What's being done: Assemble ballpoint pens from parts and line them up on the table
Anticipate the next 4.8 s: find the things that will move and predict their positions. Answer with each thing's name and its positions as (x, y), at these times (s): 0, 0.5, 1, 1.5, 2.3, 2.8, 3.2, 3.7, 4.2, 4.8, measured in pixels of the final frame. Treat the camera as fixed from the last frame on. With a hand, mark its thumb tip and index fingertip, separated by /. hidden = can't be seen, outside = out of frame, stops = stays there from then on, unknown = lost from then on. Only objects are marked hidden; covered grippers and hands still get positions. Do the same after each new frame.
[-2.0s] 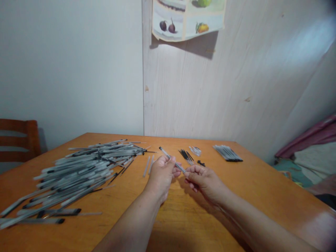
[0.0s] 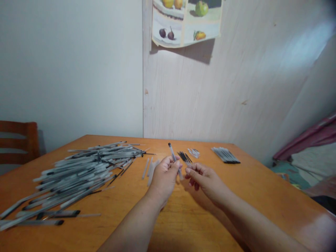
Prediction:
clear ballpoint pen with black end: (175, 161) (183, 166) (181, 169) (182, 162) (227, 147) (229, 149) (230, 154) stops
left hand: (181, 162)/(181, 159) (180, 170)/(183, 167) (177, 170)/(182, 168) (169, 167)/(169, 154) (173, 169)/(173, 161) (175, 171)/(175, 165) (175, 171)/(175, 166) stops
right hand: (187, 169)/(188, 175) (198, 159)/(198, 169) (194, 171)/(198, 177) (196, 166)/(200, 172) (233, 155)/(232, 159) (236, 157)/(234, 161) (234, 159)/(233, 163) (233, 159)/(232, 163) stops

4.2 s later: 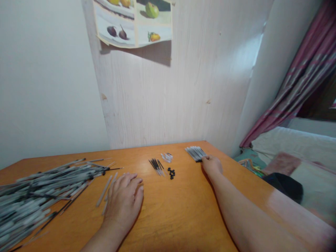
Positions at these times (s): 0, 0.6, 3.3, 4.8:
left hand: (141, 188)/(142, 183) (141, 188)/(142, 183) (137, 185)/(139, 181) (132, 200)/(137, 201)

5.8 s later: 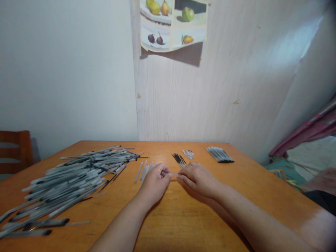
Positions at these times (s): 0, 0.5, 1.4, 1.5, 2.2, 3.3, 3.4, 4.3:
translucent pen barrel: (173, 175) (172, 172) (170, 177) (170, 177) (169, 177) (164, 170) (164, 170) (174, 179)
left hand: (170, 175)/(170, 175) (173, 169)/(174, 174) (171, 171)/(171, 176) (171, 171)/(171, 176) (170, 170)/(170, 175) (164, 164)/(165, 166) (164, 163)/(165, 164) (177, 171)/(177, 174)
right hand: (181, 177)/(182, 181) (180, 175)/(181, 182) (191, 165)/(192, 167) (189, 165)/(189, 167) (180, 165)/(180, 164) (171, 170)/(176, 173) (172, 172)/(177, 176) (200, 151)/(203, 153)

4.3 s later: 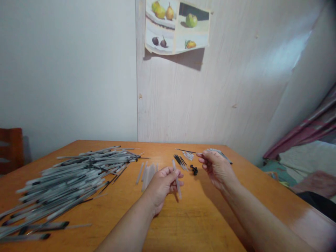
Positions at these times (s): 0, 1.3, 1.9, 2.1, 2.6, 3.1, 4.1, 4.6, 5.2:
translucent pen barrel: (177, 180) (181, 189) (178, 188) (177, 188) (176, 186) (175, 186) (175, 186) (175, 187) (177, 188)
thin black ink refill: (191, 153) (197, 168) (180, 184) (177, 188) hidden hidden hidden hidden hidden
left hand: (180, 172)/(179, 175) (188, 184)/(186, 189) (186, 181)/(186, 186) (186, 179)/(185, 185) (183, 177)/(183, 181) (181, 177)/(182, 181) (180, 177)/(182, 181) (180, 177)/(182, 182) (185, 181)/(185, 187)
right hand: (203, 152)/(205, 155) (206, 152)/(208, 156) (188, 165)/(190, 171) (186, 167)/(186, 174) (203, 161)/(202, 161) (204, 169)/(203, 169) (200, 178)/(198, 176) (201, 180)/(200, 179) (199, 175)/(199, 172)

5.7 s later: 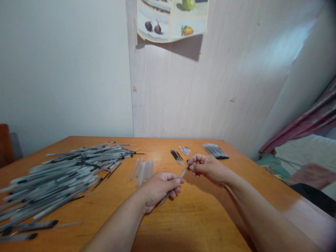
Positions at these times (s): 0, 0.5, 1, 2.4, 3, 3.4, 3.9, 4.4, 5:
translucent pen barrel: (174, 187) (174, 187) (174, 186) (173, 187) (175, 185) (175, 185) (180, 183) (194, 179) (191, 179)
small black pen end cap: (188, 167) (188, 169) (187, 169) (186, 169) (186, 169) (186, 168) (189, 160) (199, 154) (196, 155)
left hand: (183, 181)/(183, 186) (183, 181)/(183, 186) (184, 181)/(183, 187) (182, 180)/(182, 184) (181, 181)/(183, 186) (181, 178)/(182, 185) (188, 174)/(187, 176) (201, 165)/(200, 171) (196, 167)/(197, 172)
right hand: (191, 169)/(190, 166) (190, 171)/(188, 168) (190, 172)/(189, 169) (187, 169)/(188, 172) (186, 169)/(190, 173) (186, 167)/(189, 172) (192, 159)/(191, 164) (204, 151)/(201, 157) (199, 154)/(194, 158)

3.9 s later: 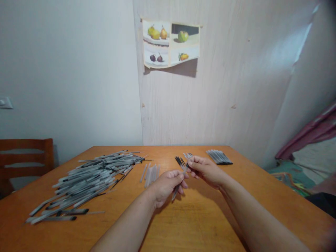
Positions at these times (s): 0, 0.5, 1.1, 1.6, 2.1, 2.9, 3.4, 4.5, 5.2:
translucent pen barrel: (180, 184) (191, 180) (189, 180) (188, 180) (187, 176) (189, 182) (189, 180) (189, 173) (188, 171)
small black pen end cap: (187, 165) (196, 159) (194, 160) (193, 160) stops
left hand: (186, 176)/(187, 179) (196, 169)/(197, 174) (193, 171)/(195, 175) (192, 171)/(194, 175) (192, 171)/(193, 174) (192, 170)/(196, 176) (194, 171)/(195, 176) (194, 170)/(194, 174) (191, 172)/(191, 175)
right hand: (189, 163)/(190, 168) (199, 157)/(198, 162) (195, 159)/(192, 163) (195, 159)/(194, 163) (192, 158)/(195, 164) (195, 159)/(191, 161) (193, 158)/(192, 162) (194, 155)/(190, 159) (189, 158)/(193, 164)

